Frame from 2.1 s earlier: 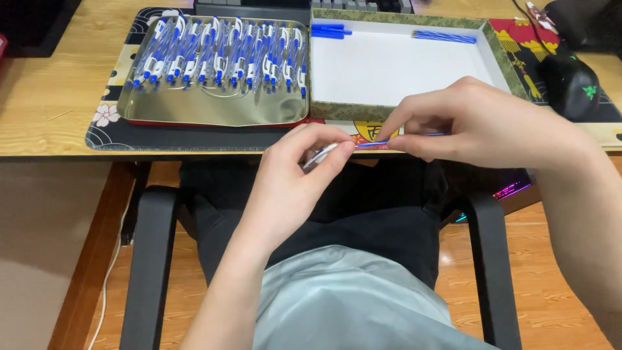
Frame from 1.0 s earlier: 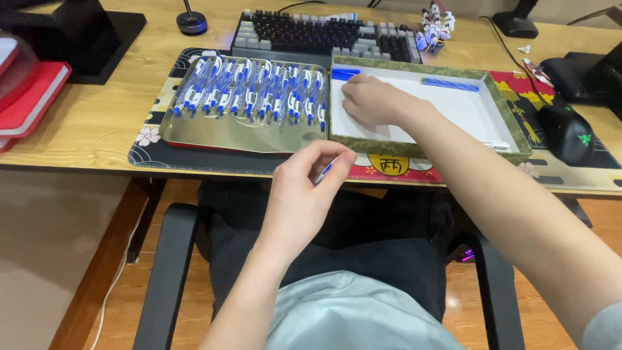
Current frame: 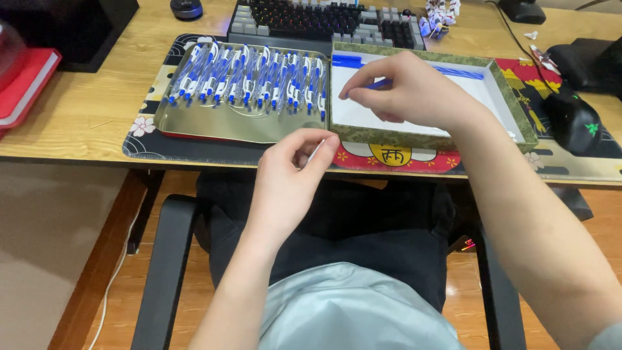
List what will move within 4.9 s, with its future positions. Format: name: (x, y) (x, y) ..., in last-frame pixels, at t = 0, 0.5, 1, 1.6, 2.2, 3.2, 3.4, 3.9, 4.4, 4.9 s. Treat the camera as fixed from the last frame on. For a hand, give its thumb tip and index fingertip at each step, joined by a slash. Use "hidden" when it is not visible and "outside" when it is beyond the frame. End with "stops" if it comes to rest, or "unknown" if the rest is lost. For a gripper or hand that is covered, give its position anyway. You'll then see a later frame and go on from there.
clear pen barrel with white clip: (311, 157) hidden hidden hidden (310, 125) (272, 52) (277, 39) (307, 39) hidden hidden
blue plastic pen plunger: (375, 86) (364, 115) (348, 121) (331, 118) (315, 115) (279, 42) hidden hidden hidden hidden
black computer mouse: (572, 123) (572, 123) (572, 123) (572, 123) hidden (568, 108) (561, 107) (557, 111) (558, 111) hidden
left hand: (333, 141)/(338, 144) (341, 142)/(347, 136) (340, 142)/(346, 136) (341, 142)/(349, 155) (321, 133)/(316, 101) (285, 54)/(275, 24) (296, 31)/(291, 23) (309, 41)/(312, 26) (302, 63)/(300, 58) (304, 55)/(303, 57)
right hand: (358, 94)/(347, 105) (348, 133)/(350, 129) (359, 108)/(353, 110) (367, 161)/(325, 139) (545, 81)/(526, 77) (558, 116)/(580, 89) (554, 116)/(574, 89) (551, 117)/(566, 91) (552, 118)/(566, 93) (547, 90)/(533, 87)

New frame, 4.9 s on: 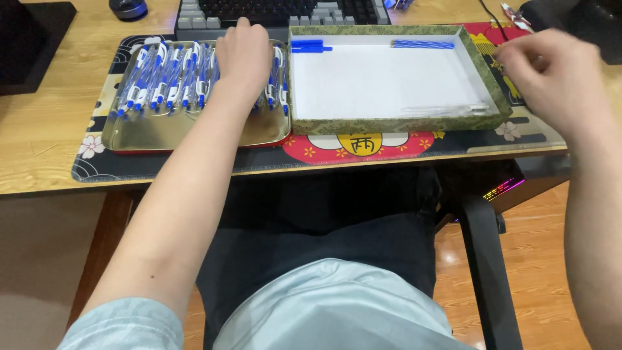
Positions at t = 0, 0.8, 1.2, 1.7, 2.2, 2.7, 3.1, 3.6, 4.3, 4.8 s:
clear pen barrel with white clip: (447, 109) (426, 60) (330, 100) (313, 117) (293, 118) (313, 137) (312, 143) (306, 141) (306, 144) (308, 150)
left hand: (260, 46)/(260, 48) (324, 99)/(331, 84) (271, 120)/(288, 116) (303, 158)/(302, 117) (288, 139)/(312, 156) (303, 153)/(308, 130) (308, 156)/(308, 124) (303, 156)/(300, 122) (304, 159)/(302, 126) (306, 156)/(310, 142)
right hand: (513, 55)/(499, 53) (436, 79)/(432, 86) (339, 83)/(331, 101) (304, 123)/(313, 122) (319, 104)/(314, 109) (298, 120)/(295, 119) (305, 122)/(301, 121) (329, 82)/(320, 76) (389, 69)/(400, 67) (390, 70)/(395, 74)

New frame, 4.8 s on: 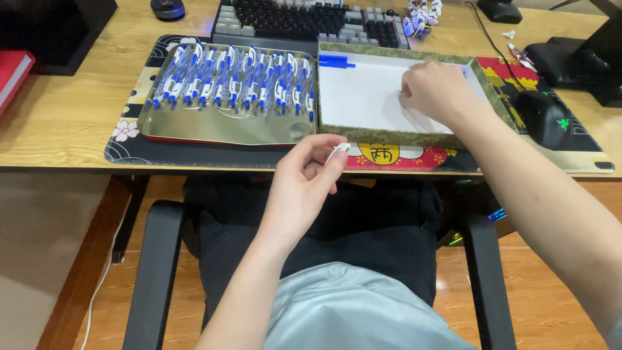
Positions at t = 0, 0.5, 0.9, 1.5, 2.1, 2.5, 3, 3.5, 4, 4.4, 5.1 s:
clear pen barrel with white clip: (333, 156) (304, 160) (321, 161) (329, 168) (318, 161) (327, 166) (328, 167) (326, 166) (296, 159) (302, 168) hidden
thin blue ink refill: hidden (335, 135) (344, 152) (349, 155) (320, 159) hidden hidden hidden hidden hidden hidden
blue plastic pen plunger: hidden hidden hidden hidden hidden hidden hidden (336, 74) (359, 107) (352, 130) (341, 131)
left hand: (343, 156)/(346, 145) (324, 145)/(327, 138) (341, 156)/(343, 150) (351, 161)/(348, 146) (338, 154)/(340, 150) (347, 157)/(352, 150) (348, 160)/(353, 155) (346, 160)/(350, 155) (322, 144)/(327, 141) (333, 149)/(338, 144) (335, 147)/(340, 142)
right hand: (411, 92)/(414, 96) (346, 135)/(346, 143) (353, 152)/(349, 150) (337, 128)/(336, 131) (519, 87)/(517, 88) (448, 74)/(442, 72) (342, 75)/(339, 69) (348, 73)/(344, 79) (360, 109)/(355, 109) (350, 132)/(345, 132) (342, 126)/(353, 118)

